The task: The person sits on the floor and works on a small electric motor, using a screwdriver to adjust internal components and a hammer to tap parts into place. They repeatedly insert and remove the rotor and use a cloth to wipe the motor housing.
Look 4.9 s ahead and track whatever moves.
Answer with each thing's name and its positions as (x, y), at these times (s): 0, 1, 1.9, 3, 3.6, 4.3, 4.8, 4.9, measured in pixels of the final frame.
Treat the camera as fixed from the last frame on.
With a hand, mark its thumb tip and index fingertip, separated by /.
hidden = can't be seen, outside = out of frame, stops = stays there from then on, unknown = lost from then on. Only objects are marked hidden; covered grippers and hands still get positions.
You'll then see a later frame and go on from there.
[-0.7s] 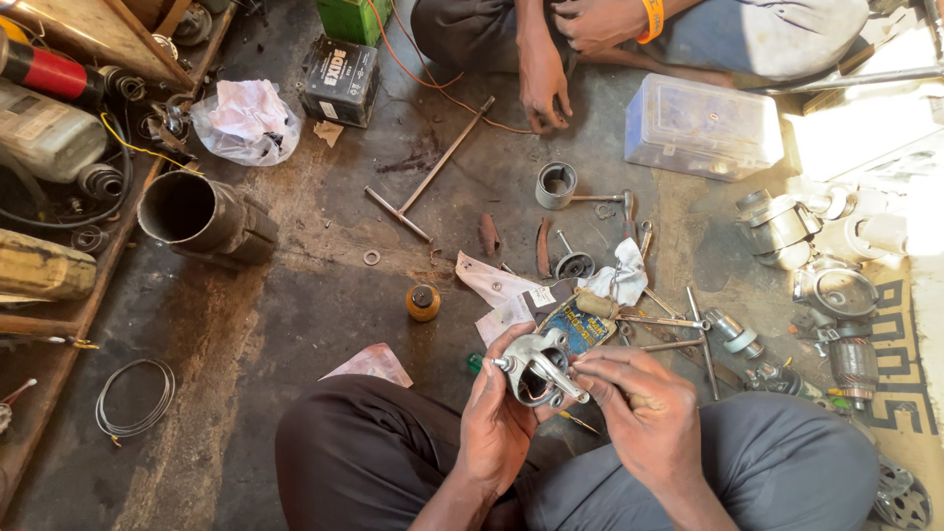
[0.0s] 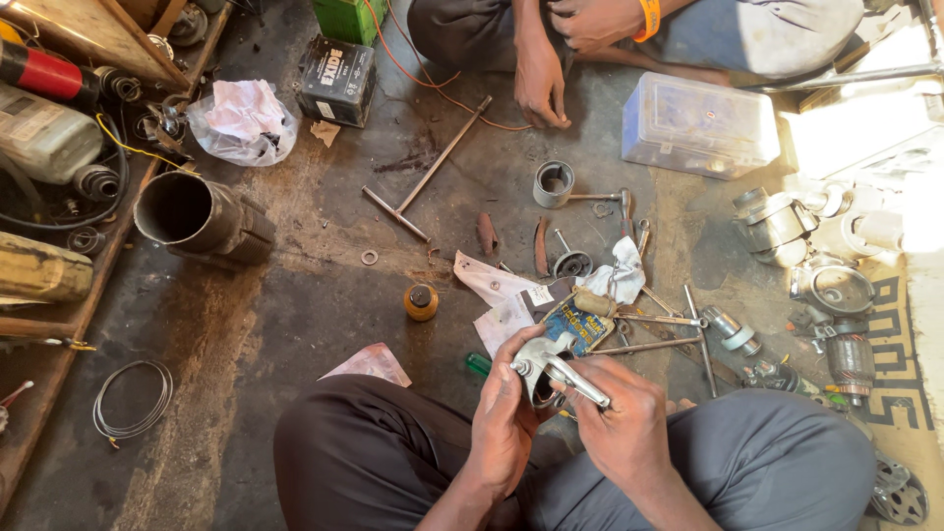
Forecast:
silver motor end housing: (546, 372) (537, 372) (546, 368) (562, 364) (605, 417) (625, 459) stops
left hand: (503, 364)/(537, 328) (488, 356)/(527, 338) (498, 345)/(529, 345) (550, 407)/(555, 363) (601, 458)/(600, 418) (621, 495)/(619, 456) stops
right hand: (572, 380)/(566, 364) (547, 426)/(559, 365) (545, 407)/(550, 372) (574, 401)/(578, 369) (634, 435)/(620, 411) (645, 468)/(633, 450) stops

